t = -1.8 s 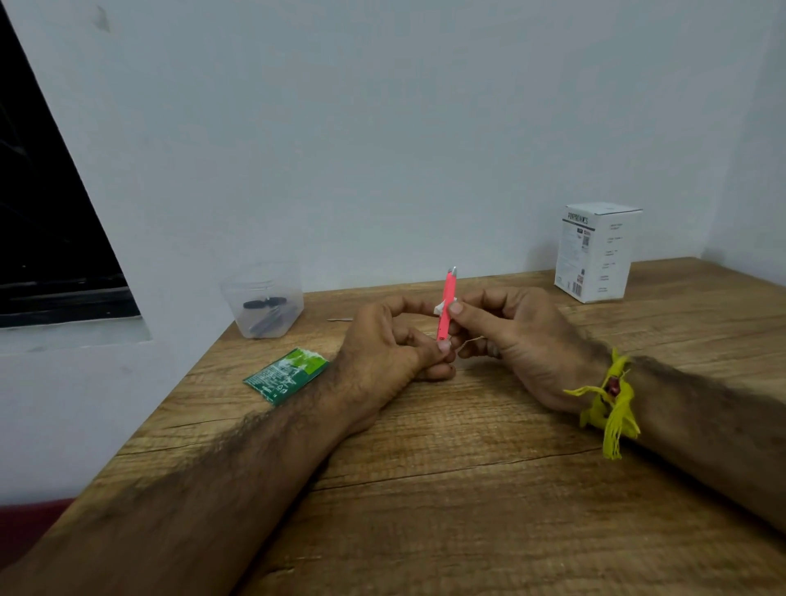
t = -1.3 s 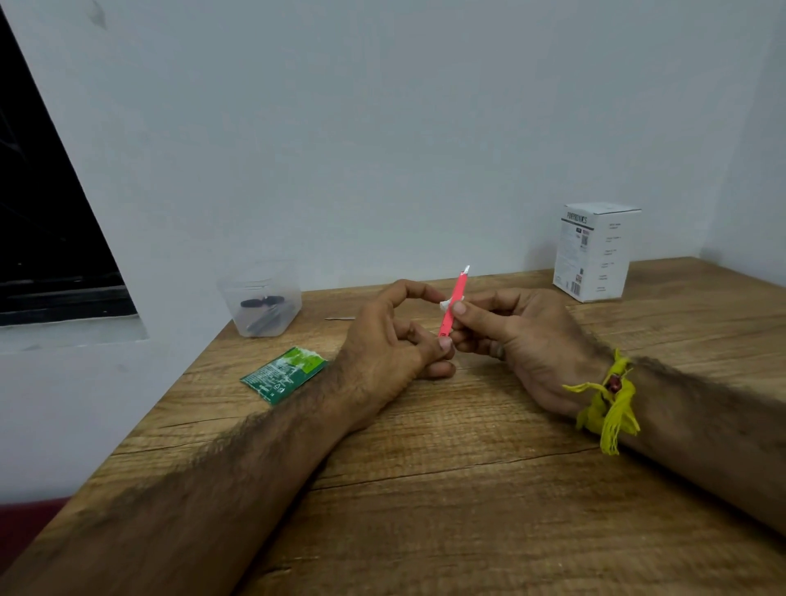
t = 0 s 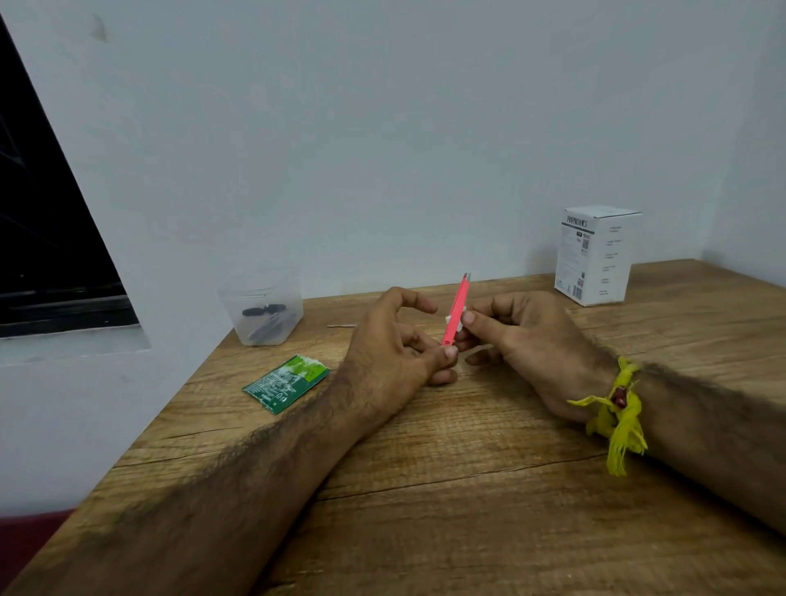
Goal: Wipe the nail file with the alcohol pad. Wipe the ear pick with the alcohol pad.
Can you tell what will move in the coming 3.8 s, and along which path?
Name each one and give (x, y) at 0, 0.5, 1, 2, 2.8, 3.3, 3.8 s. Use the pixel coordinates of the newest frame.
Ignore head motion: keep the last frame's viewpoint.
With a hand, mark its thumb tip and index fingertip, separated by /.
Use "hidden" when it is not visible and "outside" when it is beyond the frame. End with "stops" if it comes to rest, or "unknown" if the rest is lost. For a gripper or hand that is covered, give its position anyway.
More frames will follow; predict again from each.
pink nail file: (457, 311) (461, 314) (464, 317) (433, 304) (363, 305) hidden hidden
white alcohol pad: (454, 321) (456, 311) (464, 299) (449, 293) (408, 288) stops
left hand: (453, 355)/(433, 313) (456, 358)/(439, 318) (458, 362)/(442, 320) (435, 351)/(423, 332) (345, 303)/(349, 296) (246, 267)/(245, 262) (252, 273)/(243, 280)
right hand: (461, 317)/(452, 326) (462, 309)/(456, 319) (468, 296)/(467, 309) (456, 292)/(466, 301) (411, 284)/(416, 295) stops

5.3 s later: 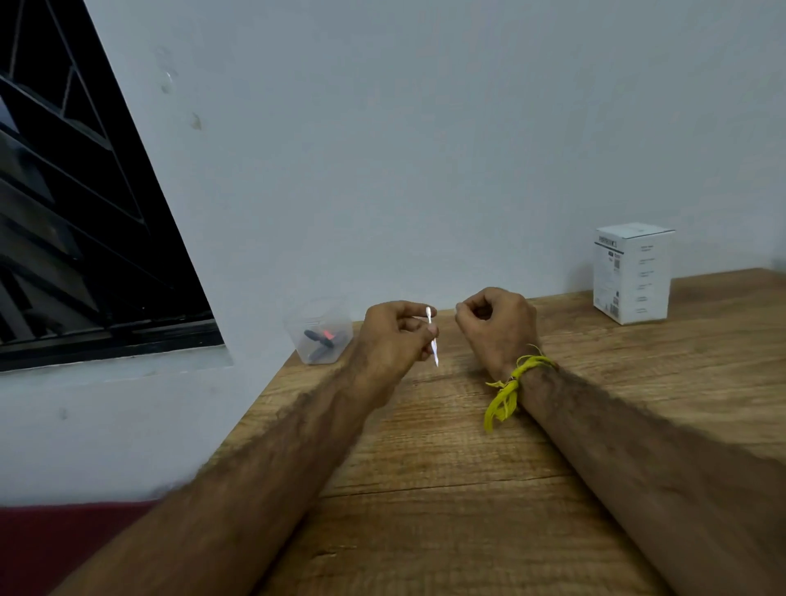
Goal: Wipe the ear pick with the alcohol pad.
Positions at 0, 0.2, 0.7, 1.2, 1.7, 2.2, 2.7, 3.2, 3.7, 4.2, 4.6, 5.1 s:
white alcohol pad: (458, 307) (449, 319) (438, 320) (432, 326) (426, 328) (431, 322) (430, 316) (425, 322) (419, 330) (418, 332) (419, 326) (422, 326)
metal ear pick: (432, 337) (427, 358) (421, 352) (416, 359) (418, 360) (417, 352) (423, 348) (427, 352) (428, 362) (426, 360) (427, 354) (428, 353)
left hand: (431, 333)/(432, 318) (426, 344)/(426, 329) (423, 346)/(411, 326) (419, 339)/(419, 327) (424, 335)/(423, 334) (425, 341)/(424, 334) (429, 350)/(426, 342) (435, 355)/(431, 346) stops
right hand: (460, 306)/(463, 313) (453, 317)/(454, 318) (441, 317)/(443, 317) (435, 324)/(435, 322) (430, 326)/(428, 323) (433, 322)/(430, 322) (434, 316)/(436, 321) (431, 325)/(429, 323) (427, 332)/(426, 334) (429, 332)/(428, 333) stops

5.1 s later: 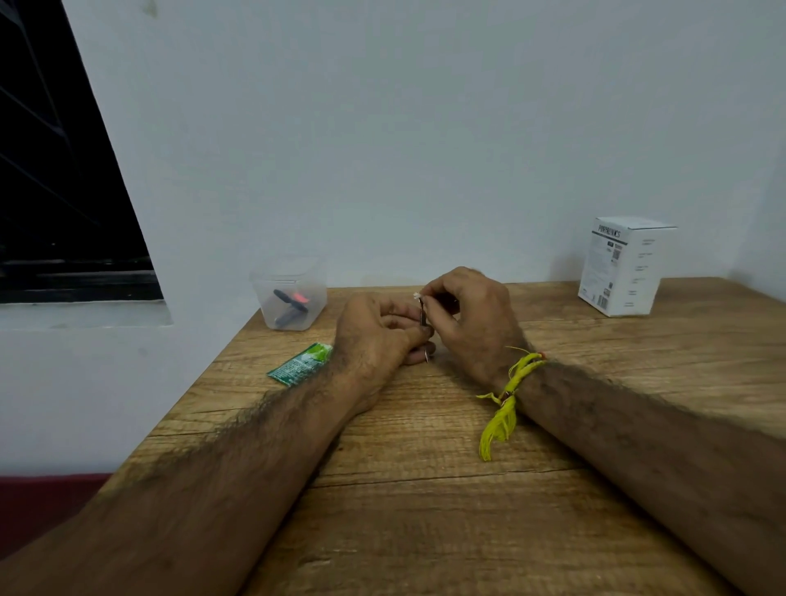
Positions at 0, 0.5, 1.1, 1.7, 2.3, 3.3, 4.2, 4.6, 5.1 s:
white alcohol pad: (418, 296) (417, 305) (419, 303) (418, 311) (416, 323) (417, 333) (416, 343) (416, 346) (423, 360)
left hand: (430, 333)/(424, 322) (431, 345)/(423, 321) (428, 352)/(425, 305) (430, 352)/(421, 309) (427, 354)/(423, 308) (421, 310)/(418, 306) (419, 317)/(413, 316) stops
right hand: (429, 299)/(426, 299) (426, 310)/(423, 309) (427, 309)/(425, 307) (428, 316)/(424, 315) (426, 325)/(421, 324) (426, 337)/(419, 335) (427, 347)/(419, 345) (430, 354)/(420, 354) (435, 365)/(427, 365)

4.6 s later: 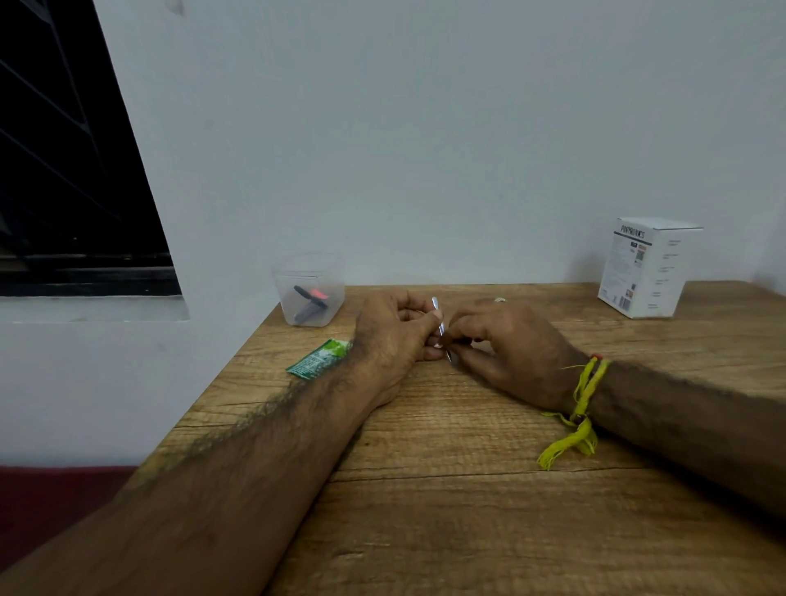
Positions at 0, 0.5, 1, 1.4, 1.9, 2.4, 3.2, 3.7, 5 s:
white alcohol pad: (438, 344) (445, 358) (452, 359) (462, 325) (478, 298) (472, 296) (464, 308) (463, 308) (460, 314)
metal ear pick: (442, 329) (443, 329) (441, 330) (440, 323) (459, 323) (470, 328) (473, 340) (473, 339) (469, 328)
left hand: (438, 316)/(434, 316) (439, 315)/(434, 316) (437, 316)/(433, 315) (439, 307)/(436, 309) (463, 318)/(472, 310) (480, 342)/(479, 320) (477, 351)/(469, 337) (479, 351)/(471, 336) (480, 340)/(465, 304)
right hand: (452, 352)/(442, 351) (457, 363)/(449, 363) (461, 359)/(456, 365) (474, 327)/(467, 325) (490, 299)/(488, 299) (483, 297)/(483, 299) (478, 306)/(473, 312) (475, 310)/(469, 312) (471, 317)/(466, 317)

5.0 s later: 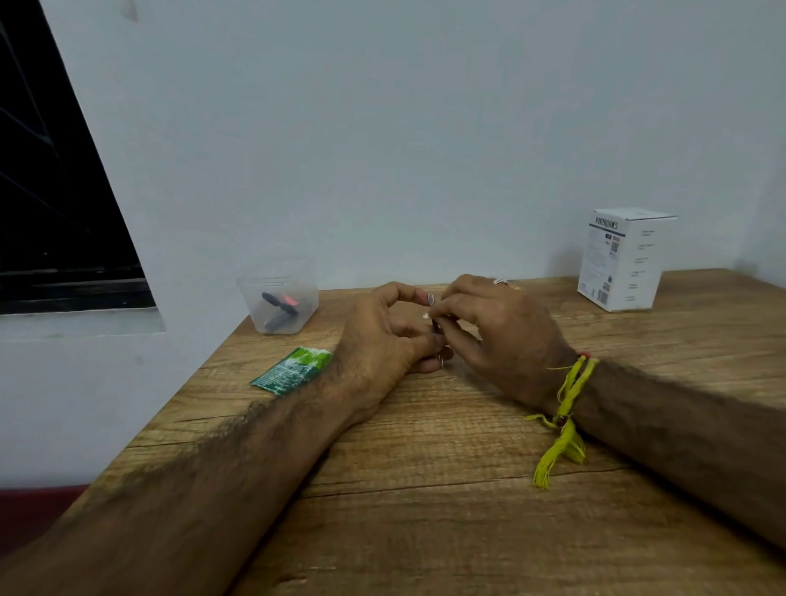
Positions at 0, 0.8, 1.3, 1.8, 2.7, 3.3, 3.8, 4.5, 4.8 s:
white alcohol pad: (427, 316) (425, 325) (423, 329) (422, 343) (426, 361) (431, 371) (427, 367) (436, 363) (439, 309)
metal ear pick: (437, 329) (427, 330) (427, 338) (427, 338) (425, 338) (424, 338) (422, 335) (414, 326) (417, 322)
left hand: (448, 342)/(433, 305) (429, 309)/(419, 310) (425, 312)/(417, 313) (424, 313)/(416, 313) (422, 316)/(414, 316) (420, 314)/(414, 313) (420, 314)/(412, 312) (408, 306)/(402, 303) (412, 299)/(406, 297)
right hand: (438, 318)/(435, 318) (435, 340)/(430, 336) (436, 342)/(431, 338) (436, 346)/(428, 342) (439, 363)/(431, 361) (444, 371)/(431, 375) (443, 368)/(428, 370) (445, 345)/(436, 348) (452, 311)/(449, 310)

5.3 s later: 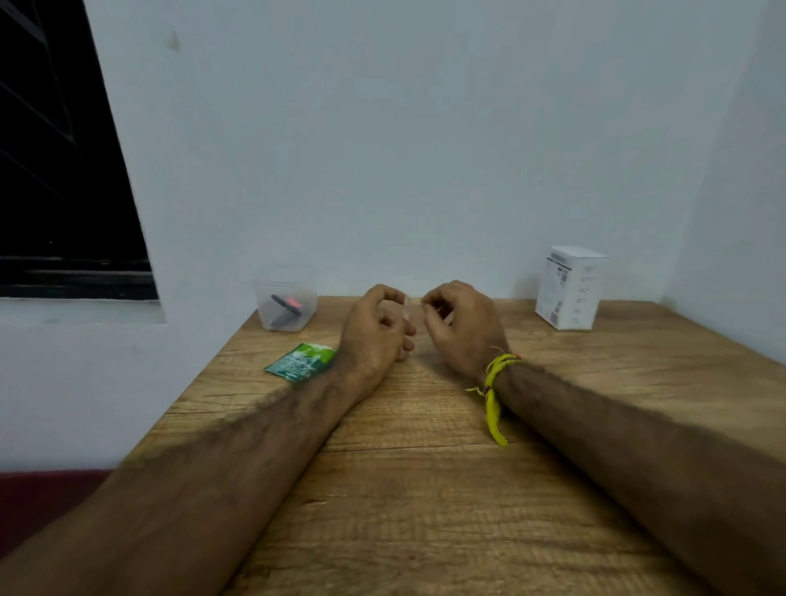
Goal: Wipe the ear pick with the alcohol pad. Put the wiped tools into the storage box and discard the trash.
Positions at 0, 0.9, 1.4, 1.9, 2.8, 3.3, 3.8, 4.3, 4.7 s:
white alcohol pad: (421, 305) (386, 304) (390, 301) (390, 302) (391, 300) (402, 295) (404, 269) (388, 302) (387, 313)
metal ear pick: (407, 322) (278, 256) hidden hidden hidden hidden hidden hidden hidden
green alcohol pad wrapper: (301, 361) (301, 361) (301, 361) (301, 361) (345, 336) (386, 322) (365, 309) (379, 322) (381, 318)
left hand: (402, 313)/(403, 301) (274, 260)/(269, 241) (281, 272)/(274, 259) (335, 340)/(297, 332) (367, 342)/(342, 334) (403, 313)/(379, 319) (388, 314)/(382, 301) (390, 326)/(395, 316) (389, 329)/(388, 316)
right hand: (424, 309)/(422, 309) (392, 306)/(391, 307) (398, 302)/(395, 304) (398, 304)/(395, 306) (397, 304)/(394, 304) (406, 296)/(405, 297) (405, 272)/(404, 272) (389, 306)/(389, 306) (392, 312)/(394, 313)

